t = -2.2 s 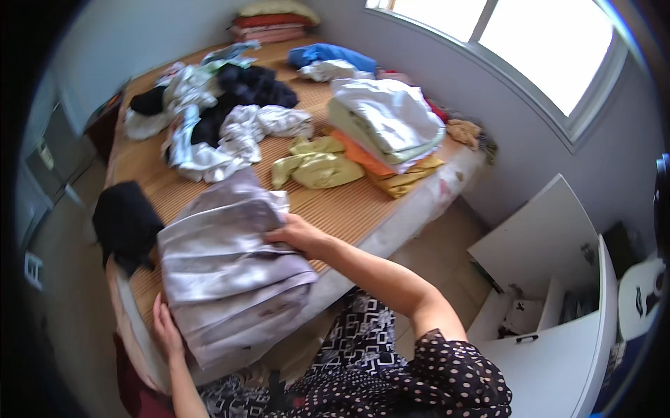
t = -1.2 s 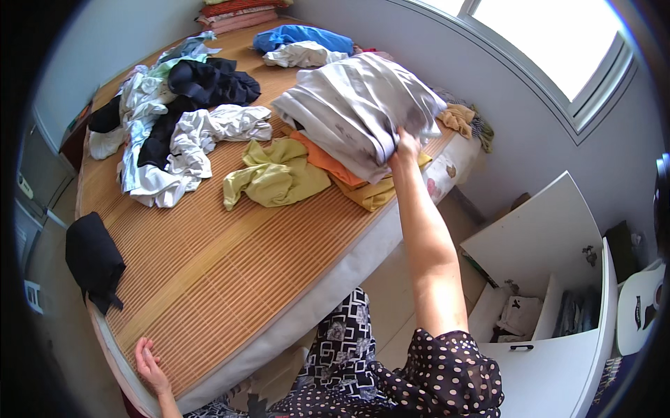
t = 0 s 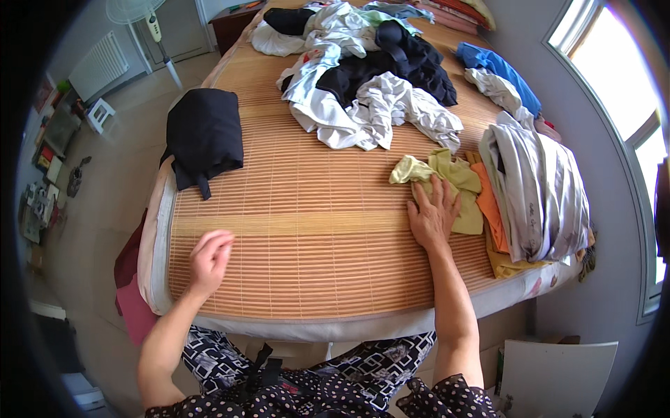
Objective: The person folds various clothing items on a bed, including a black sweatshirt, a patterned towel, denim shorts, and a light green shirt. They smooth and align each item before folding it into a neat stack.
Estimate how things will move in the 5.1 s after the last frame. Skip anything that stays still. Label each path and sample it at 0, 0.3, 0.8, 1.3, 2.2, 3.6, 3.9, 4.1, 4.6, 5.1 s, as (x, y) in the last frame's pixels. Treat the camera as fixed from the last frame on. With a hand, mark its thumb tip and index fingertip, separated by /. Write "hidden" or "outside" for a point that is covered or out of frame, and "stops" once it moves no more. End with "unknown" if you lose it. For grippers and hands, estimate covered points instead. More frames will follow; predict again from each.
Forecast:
black dress with white collar and sleeves: (351, 78) (351, 78) (318, 112) (268, 228) (266, 240) (253, 228) (235, 240) (243, 249) (270, 324) (254, 377)
crumpled dark navy garment: (429, 78) (429, 78) (429, 78) (429, 78) (429, 78) (494, 129) (440, 137) stops
left hand: (227, 245)/(231, 237) (307, 133)/(314, 119) (241, 171)/(249, 163) (220, 317)/(229, 317) (192, 327)/(199, 325) (180, 353)/(179, 349) (184, 365)/(184, 356) (191, 383)/(188, 359) (164, 351)/(176, 344) (99, 343)/(112, 330)
right hand: (412, 203)/(420, 186) (412, 201)/(423, 184) (413, 201)/(424, 186) (352, 242)/(349, 208) (323, 294)/(323, 284) (514, 126)/(547, 122) (366, 131)/(374, 142) (297, 183)/(303, 179) (333, 304)/(339, 278) (524, 299)/(523, 285)

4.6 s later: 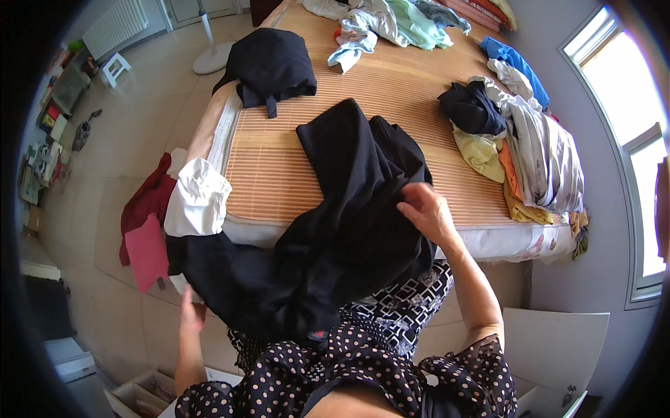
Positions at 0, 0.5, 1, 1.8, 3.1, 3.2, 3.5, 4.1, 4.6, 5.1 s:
black dress with white collar and sleeves: (325, 240) (342, 263) (350, 189) (329, 191) (359, 212) (364, 214) (344, 213) (367, 139) (374, 146) (341, 123)
left hand: (185, 286)/(195, 281) (115, 268)/(133, 254) (169, 143)/(176, 139) (160, 164)/(171, 157) (144, 190)/(146, 183) (143, 188)/(144, 180) (94, 175)/(100, 163) (150, 116)/(142, 110) (179, 204)/(176, 190) (107, 122)/(108, 118)
right hand: (398, 212)/(402, 191) (541, 215)/(539, 207) (518, 178)/(520, 177) (482, 181)/(481, 186) (507, 216)/(511, 200) (505, 218)/(507, 199) (582, 225)/(580, 217) (545, 187)/(552, 179) (517, 247)/(510, 238) (561, 223)/(557, 216)

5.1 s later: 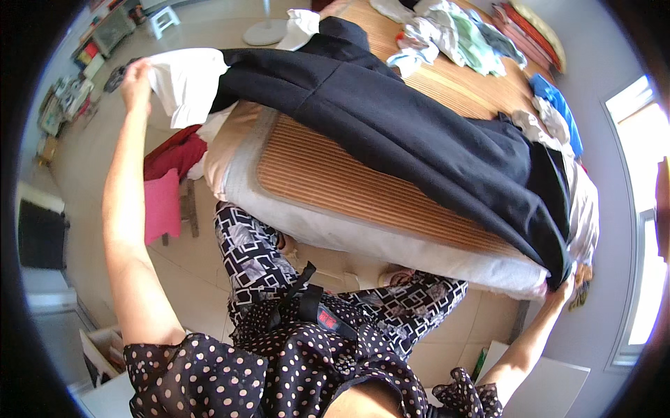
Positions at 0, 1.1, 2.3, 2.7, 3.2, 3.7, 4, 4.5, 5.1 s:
black dress with white collar and sleeves: (393, 125) (411, 219) (393, 212) (409, 217) (415, 207) (389, 195) (391, 195) (425, 215) (446, 200)
left hand: (154, 68)/(155, 65) (144, 163)/(147, 160) (349, 83)/(354, 78) (361, 90)/(367, 84) (368, 89)/(371, 72) (235, 236)/(252, 242) (201, 207)/(220, 205) (164, 115)/(178, 108) (356, 188)/(373, 168)
right hand: (569, 271)/(566, 263) (510, 362)/(510, 360) (479, 287)/(472, 284) (583, 287)/(577, 274) (594, 214)/(600, 215) (442, 331)/(427, 331) (451, 322)/(443, 311) (525, 341)/(521, 331) (566, 208)/(571, 195)

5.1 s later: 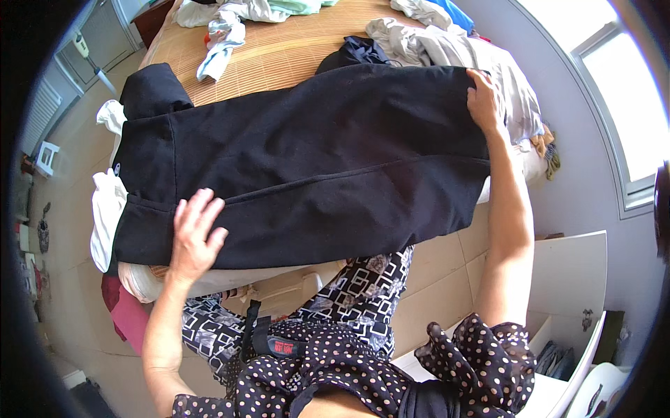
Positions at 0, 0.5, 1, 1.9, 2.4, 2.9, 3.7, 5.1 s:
black dress with white collar and sleeves: (314, 172) (290, 172) (259, 169) (255, 204) (259, 200) (323, 176) (154, 223) (113, 174)
left hand: (216, 228)/(216, 200) (154, 108)/(158, 94) (133, 121)/(134, 118) (106, 198)/(91, 186) (105, 242)/(100, 242) (179, 214)/(155, 190) (121, 286)/(113, 276) (86, 228)/(70, 219)
right hand: (473, 87)/(472, 70) (486, 94)/(485, 85) (512, 116)/(508, 110) (504, 204)/(489, 197) (473, 202)/(468, 203) (557, 180)/(550, 173) (148, 157)/(149, 131) unknown

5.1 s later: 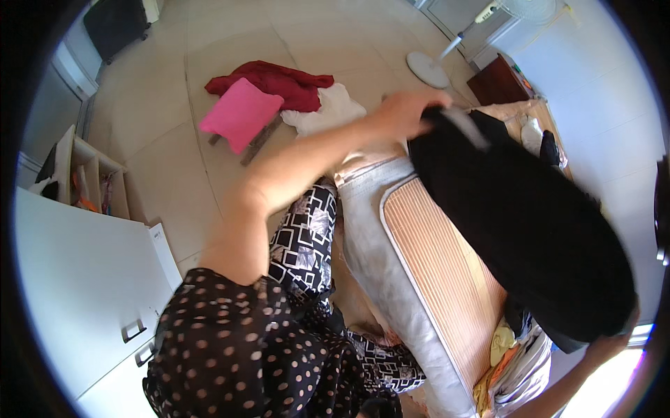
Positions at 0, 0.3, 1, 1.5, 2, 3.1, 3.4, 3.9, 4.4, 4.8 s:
black dress with white collar and sleeves: (523, 225) (478, 225) (462, 281) (422, 215) (426, 220) (427, 215) (427, 215) (427, 215) (381, 207) (444, 201)
folded black garment with strap: (483, 147) (483, 147) (483, 147) (483, 147) (483, 147) (475, 145) (506, 128) (445, 219) (455, 210) (483, 159)
left hand: (435, 123)/(449, 105) (516, 115)/(536, 109) (464, 287)/(472, 269) (389, 248)/(400, 266) (401, 195)/(415, 174) (421, 215)/(436, 194) (423, 210)/(441, 191) (392, 190)/(404, 174) (386, 259)/(423, 252) (443, 194)/(476, 183)
right hand: (613, 311)/(628, 297) (583, 329)/(582, 322) (536, 318)/(535, 310) (403, 189)/(417, 170) (437, 206)/(452, 192) (491, 159)/(488, 164) (545, 119)/(538, 122) (453, 245)/(451, 244) (414, 272)/(450, 257) (478, 243)/(493, 235)

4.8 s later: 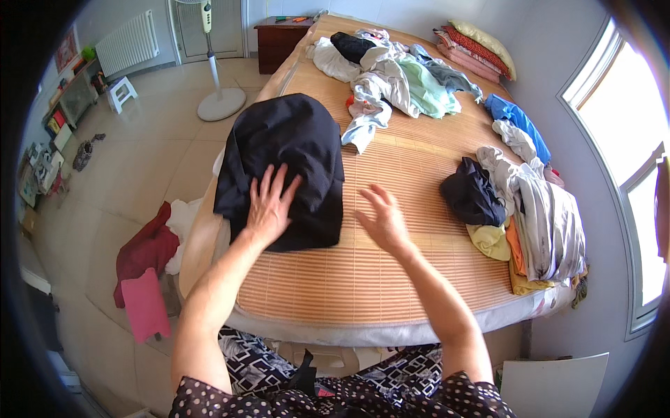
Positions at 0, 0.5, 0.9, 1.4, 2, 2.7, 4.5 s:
black dress with white collar and sleeves: (293, 225) (273, 169) stops
folded black garment with strap: (285, 148) (273, 114) stops
pink Winnie the Pooh towel: (365, 115) (365, 115) (388, 139) (367, 256) (358, 278) (357, 334) (464, 192)
left hand: (289, 217)/(298, 178) (369, 146)/(373, 127) (373, 171)/(376, 165) (298, 351)/(307, 345) (335, 258)/(341, 250) (341, 365)/(343, 330) outside
right hand: (360, 216)/(367, 192) (431, 237)/(436, 217) (430, 235)/(436, 216) (429, 227)/(436, 212) (361, 337)/(360, 324) (492, 337)/(486, 322) (635, 146)/(613, 125)

